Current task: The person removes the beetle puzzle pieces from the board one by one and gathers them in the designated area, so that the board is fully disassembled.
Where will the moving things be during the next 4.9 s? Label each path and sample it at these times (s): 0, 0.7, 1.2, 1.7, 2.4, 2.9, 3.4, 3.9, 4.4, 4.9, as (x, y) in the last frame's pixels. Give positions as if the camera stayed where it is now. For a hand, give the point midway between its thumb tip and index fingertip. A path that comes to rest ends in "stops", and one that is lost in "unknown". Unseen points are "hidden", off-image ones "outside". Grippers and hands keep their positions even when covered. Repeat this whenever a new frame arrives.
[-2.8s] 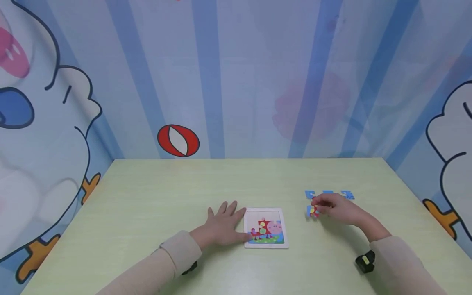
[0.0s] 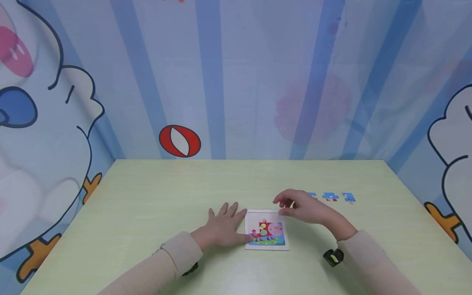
red spotted puzzle piece: (265, 229) (265, 229) (264, 228) (264, 227) (265, 226) (265, 226) (275, 222) (309, 215) (325, 213) (335, 215)
right hand: (273, 204) (262, 219) (261, 222) (261, 223) (261, 222) (261, 217) (270, 210) (300, 206) (315, 204) (325, 205)

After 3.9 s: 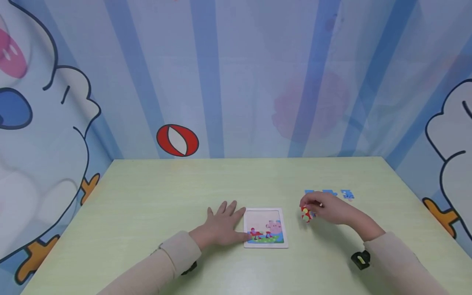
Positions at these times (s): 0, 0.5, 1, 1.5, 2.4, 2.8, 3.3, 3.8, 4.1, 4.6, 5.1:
red spotted puzzle piece: (308, 213) (323, 211) (334, 212) stops
right hand: (298, 204) (314, 202) (323, 202) (324, 202) (324, 201) (322, 198) (305, 192) (280, 202) (269, 211) (268, 218) (267, 222)

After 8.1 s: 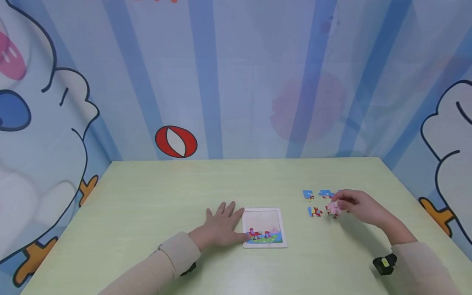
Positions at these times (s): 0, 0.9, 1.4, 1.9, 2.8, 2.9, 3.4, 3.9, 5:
pink puzzle piece: (333, 208) (350, 209) stops
right hand: (326, 197) (342, 200) (341, 200) (341, 199) (294, 195) (288, 198) (264, 212) (254, 223) (251, 229)

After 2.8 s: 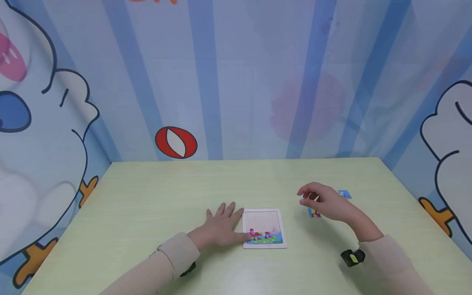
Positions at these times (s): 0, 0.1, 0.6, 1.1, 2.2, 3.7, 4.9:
right hand: (294, 196) (288, 198) (264, 213) (254, 223) (251, 230) (250, 229) (251, 224)

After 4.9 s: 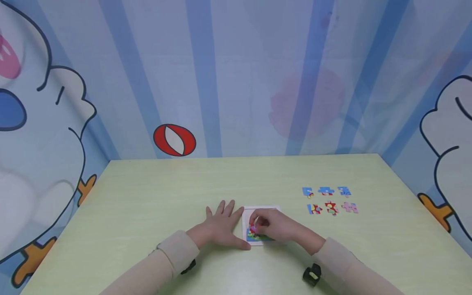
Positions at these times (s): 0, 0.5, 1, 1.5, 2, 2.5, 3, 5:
blue, green and magenta corner puzzle piece: (253, 232) (266, 228) (295, 229) (317, 228) stops
right hand: (251, 221) (264, 218) (290, 217) (308, 216) (312, 217) (311, 217) (311, 216) (261, 223)

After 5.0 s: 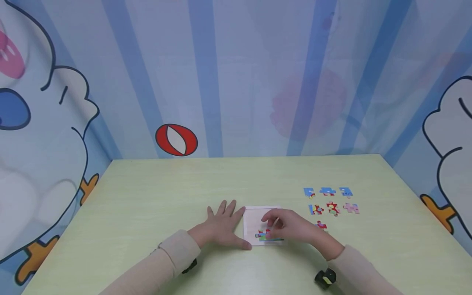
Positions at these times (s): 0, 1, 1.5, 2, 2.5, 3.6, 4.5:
green and blue edge puzzle piece: (263, 236) (264, 235) (263, 235) (263, 235) (263, 234) (264, 234) (290, 233)
right hand: (262, 223) (260, 229) (260, 230) (261, 230) (260, 229) (262, 224) (287, 219)

